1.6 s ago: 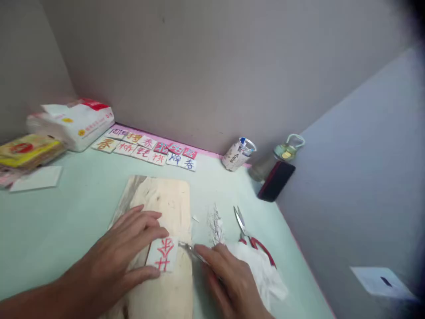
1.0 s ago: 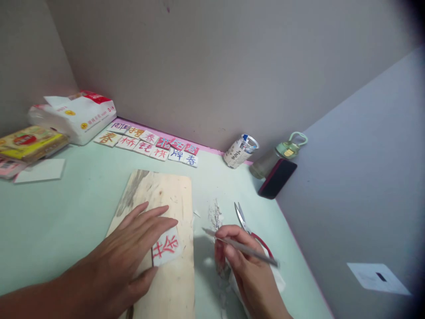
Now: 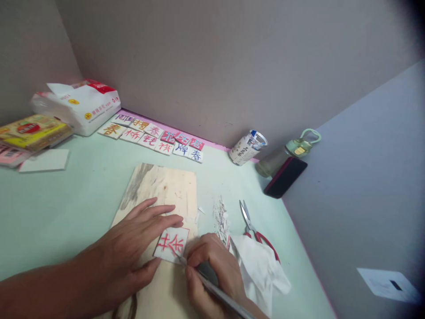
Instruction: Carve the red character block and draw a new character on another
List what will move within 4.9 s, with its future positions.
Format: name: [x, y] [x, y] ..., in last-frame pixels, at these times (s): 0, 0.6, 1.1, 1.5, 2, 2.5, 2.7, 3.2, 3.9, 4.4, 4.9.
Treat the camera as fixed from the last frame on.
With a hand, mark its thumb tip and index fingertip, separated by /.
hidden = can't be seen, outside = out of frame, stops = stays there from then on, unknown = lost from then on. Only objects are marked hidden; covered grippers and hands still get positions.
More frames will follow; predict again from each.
silver craft knife: [214, 289] [205, 294] [202, 294] [204, 294] [209, 294] [207, 296] [204, 297] [199, 296] [197, 295] [184, 278] [183, 276]
left hand: [152, 249]/[180, 225] [152, 250]/[179, 225] [153, 249]/[180, 223] [152, 251]/[180, 224] [154, 246]/[179, 224] [160, 248]/[179, 226] [159, 252]/[180, 228] [165, 258]/[180, 227] [165, 255]/[182, 228] [167, 262]/[183, 231] [163, 256]/[183, 237]
right hand: [196, 265]/[192, 273] [192, 271]/[189, 283] [193, 273]/[190, 289] [194, 270]/[190, 289] [193, 271]/[192, 280] [195, 273]/[196, 288] [195, 273]/[196, 288] [195, 276]/[193, 294] [193, 273]/[191, 292] [193, 275]/[182, 294] [194, 278]/[182, 296]

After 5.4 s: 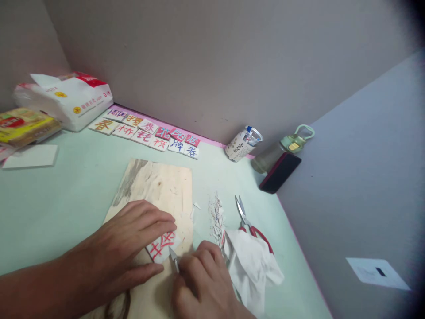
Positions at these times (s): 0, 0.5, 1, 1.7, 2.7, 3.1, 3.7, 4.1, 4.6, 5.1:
silver craft knife: [177, 269] [179, 269] [182, 274] [180, 270] [178, 268] [181, 267] [182, 274] [177, 269] [178, 269] [191, 275]
right hand: [187, 271]/[176, 292] [191, 272]/[178, 296] [193, 270]/[180, 297] [193, 270]/[181, 289] [190, 269]/[178, 292] [190, 265]/[179, 289] [186, 267]/[179, 286] [180, 265]/[179, 291] [186, 265]/[177, 288] [193, 263]/[186, 286]

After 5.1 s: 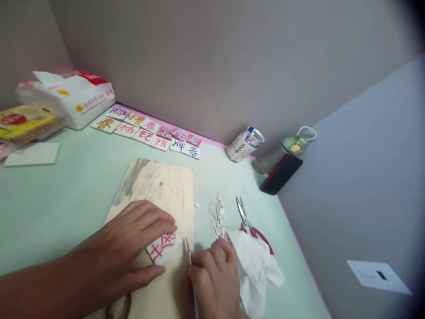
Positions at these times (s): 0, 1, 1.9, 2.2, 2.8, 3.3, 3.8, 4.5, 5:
silver craft knife: [192, 276] [179, 272] [184, 283] [178, 284] [185, 284] [180, 273] [180, 272] [179, 273] [181, 282]
right hand: [194, 264]/[187, 287] [189, 267]/[180, 293] [189, 266]/[181, 288] [181, 269]/[176, 292] [189, 266]/[181, 287] [187, 266]/[179, 290] [187, 266]/[180, 290] [188, 266]/[179, 292] [182, 269]/[179, 293]

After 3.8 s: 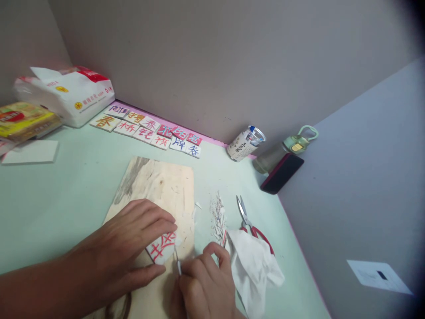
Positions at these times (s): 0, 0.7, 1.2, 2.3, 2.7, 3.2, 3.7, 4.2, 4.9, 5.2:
silver craft knife: [180, 271] [180, 272] [181, 281] [224, 281] [217, 277] [216, 274] [215, 265] [203, 289] [180, 280] [185, 283]
left hand: [158, 254]/[174, 239] [158, 254]/[178, 236] [159, 254]/[178, 236] [149, 254]/[177, 233] [147, 253]/[179, 233] [145, 254]/[179, 235] [147, 253]/[179, 233] [149, 256]/[179, 233] [151, 258]/[179, 233] [151, 260]/[179, 233]
right hand: [187, 265]/[181, 290] [189, 266]/[179, 291] [183, 269]/[179, 292] [196, 261]/[199, 272] [190, 263]/[195, 273] [187, 265]/[194, 272] [190, 259]/[196, 267] [187, 268]/[189, 282] [187, 277]/[181, 301] [190, 273]/[186, 295]

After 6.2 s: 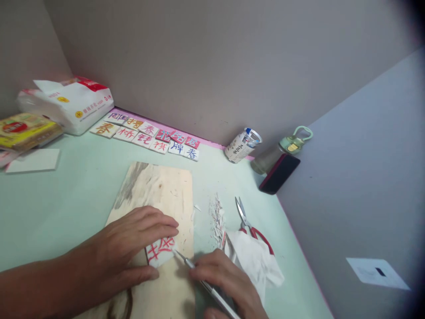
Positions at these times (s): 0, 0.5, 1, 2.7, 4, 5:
silver craft knife: [207, 285] [221, 277] [205, 265] [186, 260] [186, 256] [189, 255]
left hand: [154, 264]/[176, 234] [153, 262]/[176, 230] [155, 261]/[177, 228] [152, 257]/[177, 228] [157, 255]/[176, 228] [155, 254]/[178, 228]
right hand: outside/[185, 281] [211, 279]/[208, 280] [212, 279]/[207, 291] [197, 285]/[187, 267] [199, 279]/[190, 260] [203, 273]/[190, 260]

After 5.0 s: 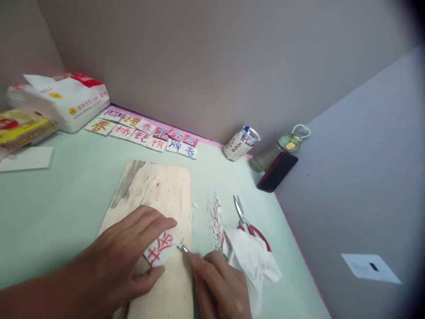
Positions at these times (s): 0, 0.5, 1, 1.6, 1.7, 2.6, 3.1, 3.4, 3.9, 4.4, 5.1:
white block with red character: [159, 249] [160, 243] [161, 238] [163, 238] [163, 238] [163, 238] [163, 240] [164, 241] stops
silver craft knife: [187, 253] [185, 255] [190, 261] [190, 256] [189, 255] [185, 247] [187, 247] [195, 249] [192, 248] [190, 248] [183, 271]
left hand: [153, 252]/[175, 227] [151, 247]/[172, 220] [152, 248]/[167, 219] [156, 247]/[171, 221] [157, 248]/[173, 222] [157, 249]/[173, 223] [159, 249]/[176, 226] [157, 248]/[176, 226] [158, 248]/[177, 227] [158, 248]/[177, 226] [154, 244]/[176, 226]
right hand: [200, 271]/[188, 258] [201, 274]/[187, 264] [203, 270]/[191, 262] [204, 265]/[187, 258] [205, 265]/[188, 258] [207, 257]/[189, 251] [212, 251]/[193, 249] [213, 249]/[201, 252] [212, 249]/[198, 252] [211, 244]/[194, 254] [204, 270]/[192, 265]

